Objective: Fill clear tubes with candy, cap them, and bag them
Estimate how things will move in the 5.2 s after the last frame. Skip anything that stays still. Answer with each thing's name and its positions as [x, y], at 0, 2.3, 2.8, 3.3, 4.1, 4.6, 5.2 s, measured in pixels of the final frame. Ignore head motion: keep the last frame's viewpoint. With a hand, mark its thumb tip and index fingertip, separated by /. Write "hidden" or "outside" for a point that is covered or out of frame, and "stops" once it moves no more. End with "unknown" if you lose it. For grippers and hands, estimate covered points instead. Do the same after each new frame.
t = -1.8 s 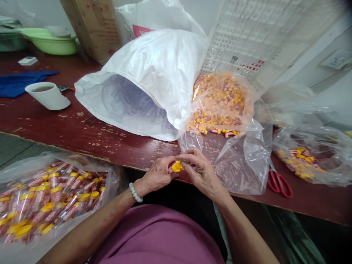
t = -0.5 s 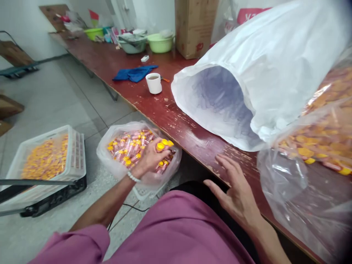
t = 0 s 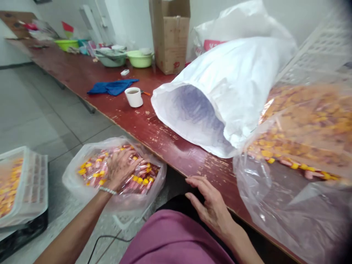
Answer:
large translucent bag of filled tubes: [114, 176] [117, 177] [122, 175] [126, 168] [126, 185] [130, 179] [124, 177]
left hand: [141, 159]/[136, 153] [113, 175]/[110, 169] [73, 160]/[71, 159] [64, 158]/[54, 158] [108, 200]/[113, 197] [96, 135]/[98, 133] [97, 146]/[104, 145]
right hand: [191, 193]/[187, 181] [148, 179]/[145, 179] [146, 173]/[151, 171] [143, 165]/[155, 165] [137, 167]/[127, 162] [148, 170]/[146, 157] [144, 164]/[138, 155]

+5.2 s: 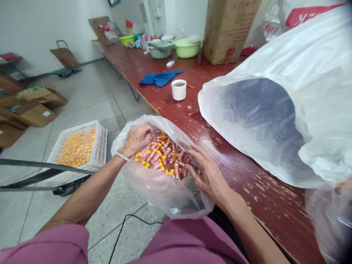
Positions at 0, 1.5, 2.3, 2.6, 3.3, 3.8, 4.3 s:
large translucent bag of filled tubes: [162, 165] [162, 155] stops
bunch of clear tubes: hidden hidden hidden [254, 148] [292, 180] [284, 184] [299, 219]
left hand: [147, 133]/[152, 134] [258, 133]/[265, 118] [248, 142]/[263, 135] [248, 153]/[267, 149] [313, 197]/[311, 178] [306, 187]/[294, 179] [327, 252]/[315, 230]
right hand: [190, 163]/[185, 152] [307, 145]/[307, 130] [270, 150]/[275, 126] [253, 158]/[259, 138] [277, 189]/[278, 168] [276, 195]/[286, 171] [278, 237]/[330, 190]

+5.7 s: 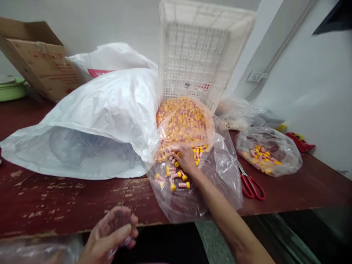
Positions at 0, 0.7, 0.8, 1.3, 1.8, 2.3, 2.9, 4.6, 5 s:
bunch of clear tubes: [121, 226] [151, 212] [153, 214] [159, 232] [144, 211] [153, 217] [159, 222] [154, 241] [130, 242]
left hand: [133, 221]/[129, 212] [166, 216]/[161, 205] [169, 221]/[162, 209] [173, 242]/[169, 232] [155, 217]/[150, 206] [164, 223]/[160, 214] [167, 237]/[166, 224] [168, 248]/[168, 235] [148, 246]/[151, 227]
right hand: [174, 153]/[176, 152] [183, 165]/[181, 156] [168, 184]/[166, 171] [164, 180]/[165, 165] [167, 190]/[169, 184] [168, 198]/[169, 190] [172, 185]/[169, 177] [144, 196]/[143, 179] outside/[134, 215]

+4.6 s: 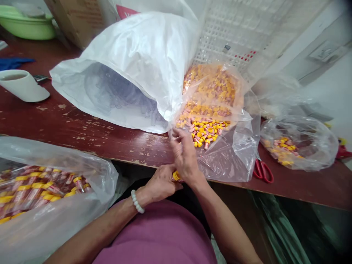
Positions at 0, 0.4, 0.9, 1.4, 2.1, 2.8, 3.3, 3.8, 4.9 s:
bunch of clear tubes: [175, 176] [157, 171] [46, 168] hidden hidden hidden hidden hidden hidden
bunch of clear tubes: hidden hidden hidden hidden hidden [134, 128] [131, 130] [116, 124] [137, 139]
left hand: [183, 186]/[184, 178] [171, 177]/[173, 167] [70, 169]/[65, 166] [4, 179]/outside [146, 113]/[149, 116] [133, 124]/[134, 122] [135, 128]/[139, 125] [122, 119]/[125, 121] [143, 136]/[145, 132]
right hand: [173, 141]/[173, 129] [156, 189]/[162, 154] [134, 177]/[139, 145] [154, 128]/[148, 123] [157, 126]/[156, 122] [146, 134]/[144, 127] [138, 129]/[134, 130] [156, 114]/[154, 113] [195, 144]/[193, 142]

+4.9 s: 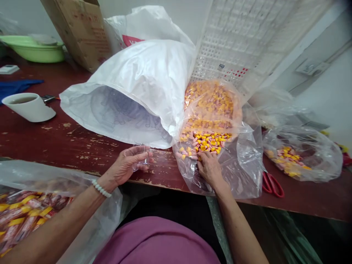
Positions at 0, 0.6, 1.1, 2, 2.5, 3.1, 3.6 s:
bunch of clear tubes: [143, 158] [160, 169] [164, 175] [169, 174] [161, 167] [168, 171] [173, 183]
left hand: [149, 154]/[151, 149] [170, 176]/[173, 170] [174, 184]/[174, 177] [175, 183]/[172, 181] [172, 178]/[170, 172] [177, 182]/[174, 177] [181, 188]/[183, 183]
right hand: [200, 158]/[198, 156] [181, 170]/[170, 163] [191, 145]/[189, 138] [185, 163]/[180, 151] [201, 147]/[200, 145] [182, 162]/[180, 162] [173, 150]/[174, 139]

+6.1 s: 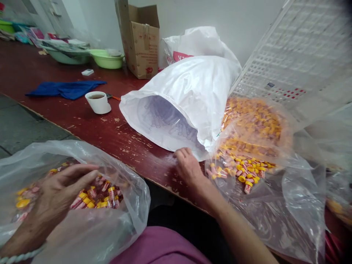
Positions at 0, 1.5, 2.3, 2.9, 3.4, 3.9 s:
bunch of clear tubes: hidden [156, 168] [170, 162] [174, 163] [170, 166] [172, 160]
left hand: [111, 173]/[112, 170] [167, 169]/[165, 165] [170, 162]/[171, 157] [170, 160]/[173, 152] [175, 167]/[180, 165] [180, 162]/[179, 153]
right hand: [179, 161]/[173, 159] [189, 154]/[190, 144] [183, 170]/[179, 157] [180, 165]/[177, 155] [180, 174]/[175, 158] [187, 175]/[182, 153]

